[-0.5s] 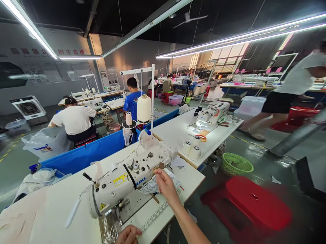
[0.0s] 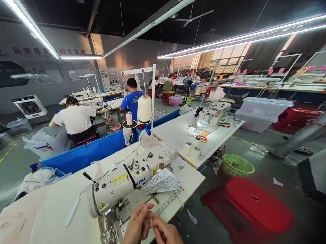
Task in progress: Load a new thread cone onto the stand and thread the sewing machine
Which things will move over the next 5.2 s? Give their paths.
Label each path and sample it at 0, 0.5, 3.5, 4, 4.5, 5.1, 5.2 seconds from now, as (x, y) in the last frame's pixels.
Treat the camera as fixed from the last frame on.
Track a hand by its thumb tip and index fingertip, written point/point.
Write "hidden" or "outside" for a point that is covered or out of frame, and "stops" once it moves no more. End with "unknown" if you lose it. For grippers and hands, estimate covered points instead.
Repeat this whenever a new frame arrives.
red and yellow scissors: (201, 138) (201, 138) hidden hidden (170, 193) (159, 202) (156, 200)
white sewing thread strand: (149, 212) (134, 217) hidden hidden (137, 211) stops
left hand: (147, 205)/(154, 207) (137, 223)/(141, 233) unknown
right hand: (151, 229)/(150, 235) (153, 243)/(146, 242) unknown

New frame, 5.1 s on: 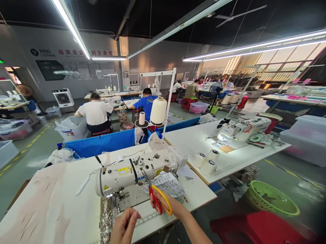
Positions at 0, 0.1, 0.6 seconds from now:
red and yellow scissors: (155, 193) (153, 192) (159, 230)
white sewing thread strand: (135, 200) (136, 200) (126, 227)
left hand: (136, 212)/(139, 222) (137, 212)/(140, 222) (132, 234)/outside
right hand: (152, 189)/(152, 204) (148, 186)/(150, 198) (153, 226)/(162, 233)

